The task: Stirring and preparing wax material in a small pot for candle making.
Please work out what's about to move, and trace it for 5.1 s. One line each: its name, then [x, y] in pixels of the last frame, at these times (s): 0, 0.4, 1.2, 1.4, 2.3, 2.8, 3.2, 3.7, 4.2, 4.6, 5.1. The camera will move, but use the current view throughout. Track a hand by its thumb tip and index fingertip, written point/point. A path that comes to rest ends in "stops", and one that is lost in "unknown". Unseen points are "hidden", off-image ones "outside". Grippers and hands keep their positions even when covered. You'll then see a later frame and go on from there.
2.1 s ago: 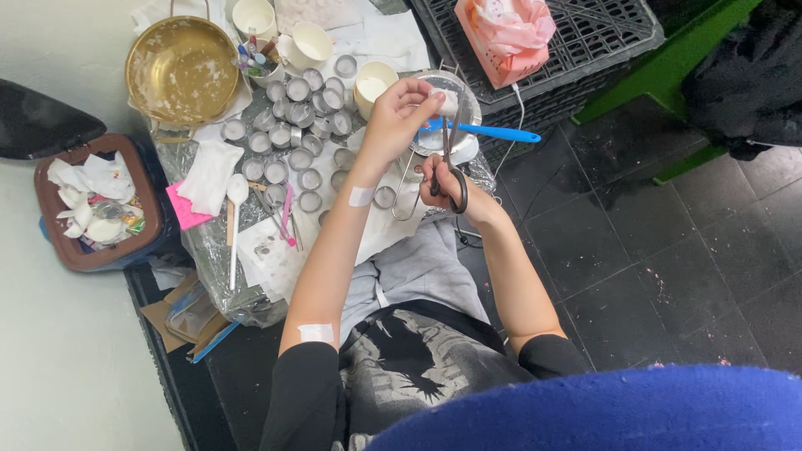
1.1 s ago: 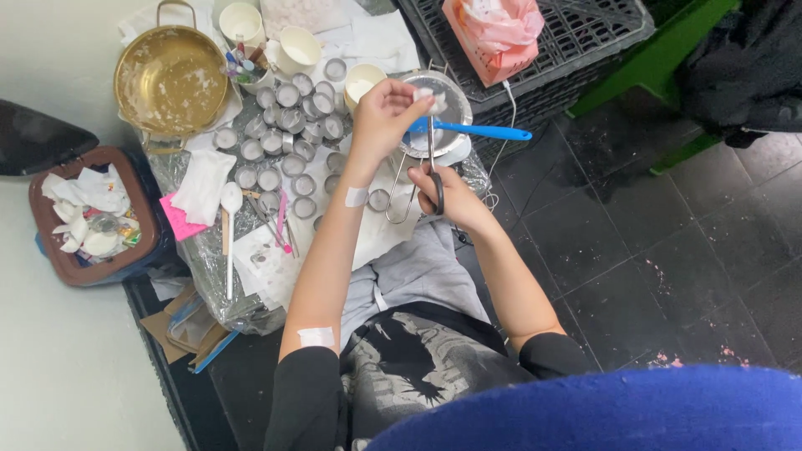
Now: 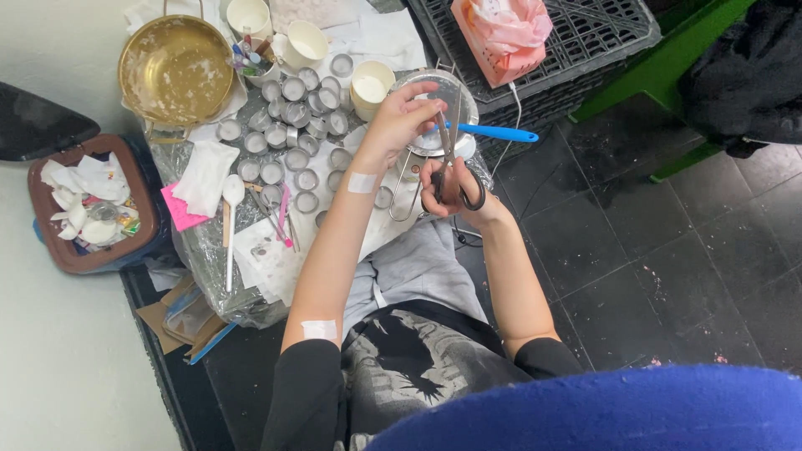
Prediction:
black-handled scissors: [450, 159] [450, 160] [457, 160] [454, 169] [435, 171] [451, 159] [388, 198] [207, 239] [203, 249] stops
aluminum tealight cup: [308, 144] [308, 144] [308, 144] [308, 144] [308, 144] [308, 144] [308, 144] [308, 144] [307, 150] [305, 155] [319, 216]
left hand: [437, 104]/[438, 87] [423, 100]/[433, 91] [452, 104]/[460, 104] [434, 83]/[443, 85] [407, 78]/[407, 86] [403, 112]/[421, 100] [385, 184]/[384, 155] [237, 246]/[212, 245] [324, 164]/[310, 156] [316, 165]/[307, 168] [333, 222]/[307, 198]
right hand: [464, 155]/[427, 185] [463, 157]/[426, 188] [479, 158]/[433, 183] [460, 173]/[430, 193] [406, 185]/[437, 190] [424, 171]/[424, 181] [387, 209]/[379, 173] [521, 159]/[547, 131] [505, 163]/[542, 132] [479, 177]/[495, 149] [343, 256]/[340, 245]

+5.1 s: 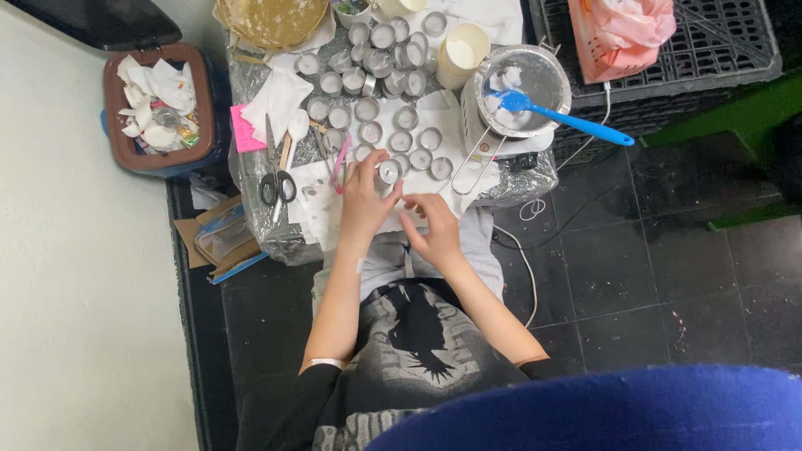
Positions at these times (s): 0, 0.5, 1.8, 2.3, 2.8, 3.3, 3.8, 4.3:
aluminum tealight cup: [388, 173] [393, 190] [379, 186] stops
left hand: [400, 183]/[384, 151] [400, 197]/[396, 159] [382, 185]/[368, 161] [392, 192]/[383, 174] [391, 163]/[376, 145] [399, 151]/[391, 131] [409, 130]/[408, 107] [427, 142]/[430, 118]
right hand: [402, 219]/[404, 207] [401, 192]/[393, 178] [431, 135]/[442, 103] [422, 137]/[434, 106] [423, 154]/[436, 119] [436, 181]/[440, 151] [439, 181]/[447, 149] [437, 189]/[444, 161]

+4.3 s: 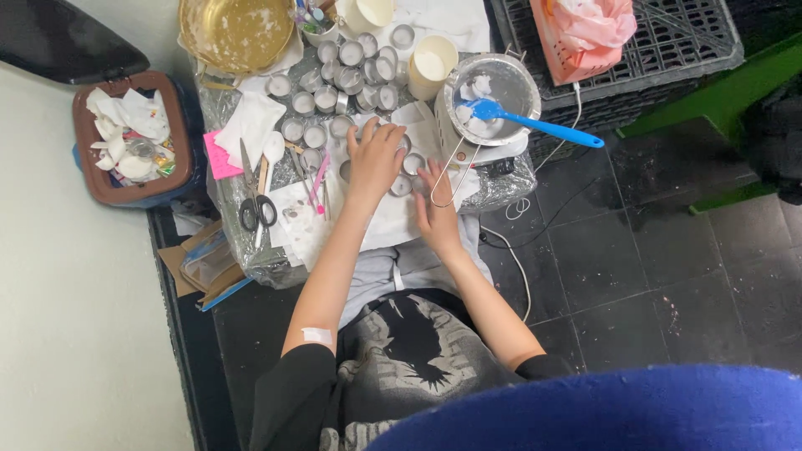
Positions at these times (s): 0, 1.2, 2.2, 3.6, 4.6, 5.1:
blue silicone spatula: [535, 125] [560, 107] [535, 96] [526, 101] [542, 106] [562, 101]
left hand: [403, 151]/[404, 128] [450, 184]/[441, 150] [453, 182]/[440, 149] [464, 180]/[446, 146] [463, 176]/[447, 148] [462, 173]/[445, 147]
right hand: [418, 197]/[421, 169] [580, 90]/[570, 94] [551, 82]/[547, 86] [528, 96]/[536, 96] [553, 86]/[555, 90] [578, 69]/[576, 78]

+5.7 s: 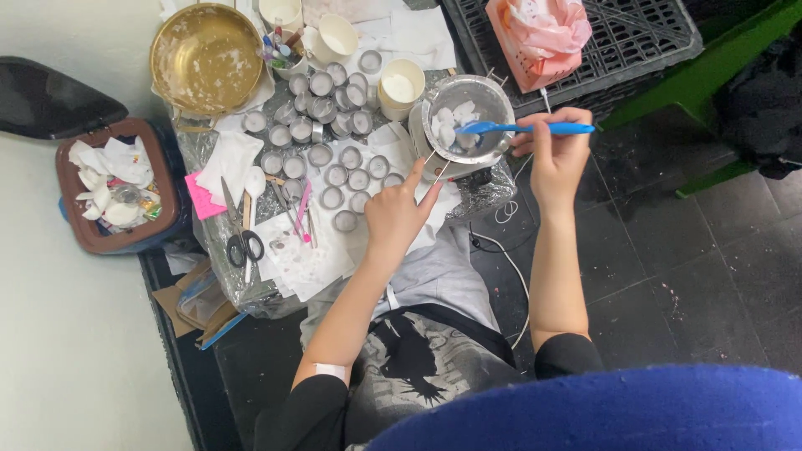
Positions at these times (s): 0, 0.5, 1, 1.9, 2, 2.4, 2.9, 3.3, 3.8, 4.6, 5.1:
blue silicone spatula: [523, 128] [499, 130] [503, 131] [508, 134] [530, 127] [506, 115] [529, 143] [504, 115] [526, 138] [502, 136] [493, 134]
right hand: [541, 119]/[553, 117] [507, 127]/[514, 125] [521, 122]/[524, 124] [525, 120]/[528, 122] [556, 111]/[558, 113] [519, 108]/[523, 106] [546, 127]/[551, 130] [518, 109]/[525, 107] [547, 123]/[549, 127] [509, 128]/[514, 129] [507, 125]/[513, 127]

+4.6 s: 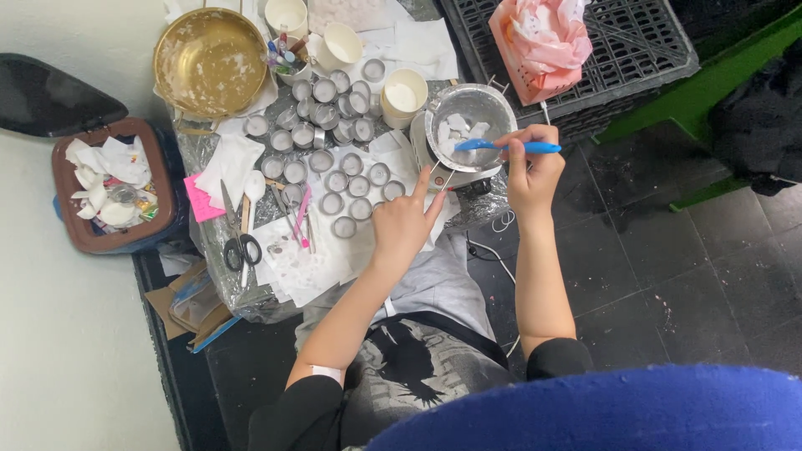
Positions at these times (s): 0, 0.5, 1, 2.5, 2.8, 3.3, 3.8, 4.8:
blue silicone spatula: [506, 145] [497, 143] [529, 143] [522, 132] [514, 132] [525, 133] [532, 130] [522, 144]
right hand: [514, 137]/[519, 139] [511, 134]/[517, 136] [548, 138]/[551, 139] [539, 121]/[539, 123] [528, 118]/[531, 118] [537, 124]/[539, 124] [550, 117]/[550, 115] [523, 140]/[526, 129]

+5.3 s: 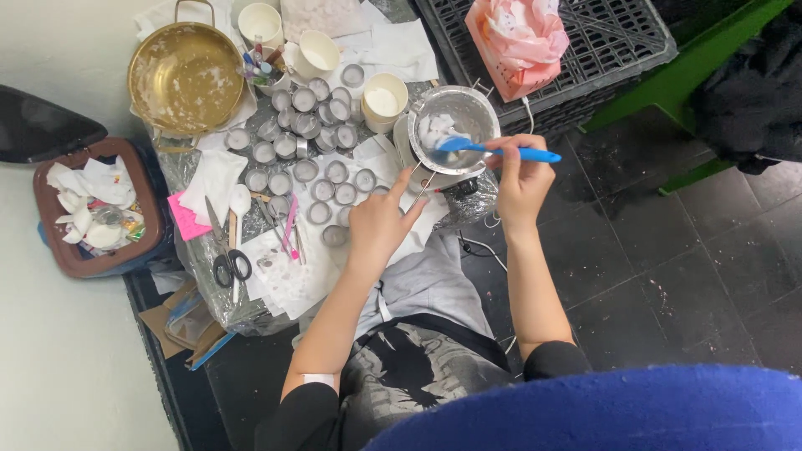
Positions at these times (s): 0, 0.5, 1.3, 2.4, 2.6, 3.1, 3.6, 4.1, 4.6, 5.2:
blue silicone spatula: [496, 149] [523, 153] [521, 153] [511, 136] [493, 133] [493, 140] [501, 125] [478, 139] [509, 152] [497, 152]
right hand: [510, 143]/[506, 144] [548, 140]/[537, 147] [540, 138]/[533, 144] [526, 117]/[519, 125] [507, 123]/[504, 126] [505, 121]/[502, 128] [513, 107]/[509, 112] [480, 134]/[481, 137] [520, 136]/[522, 140] [509, 154]/[518, 150]

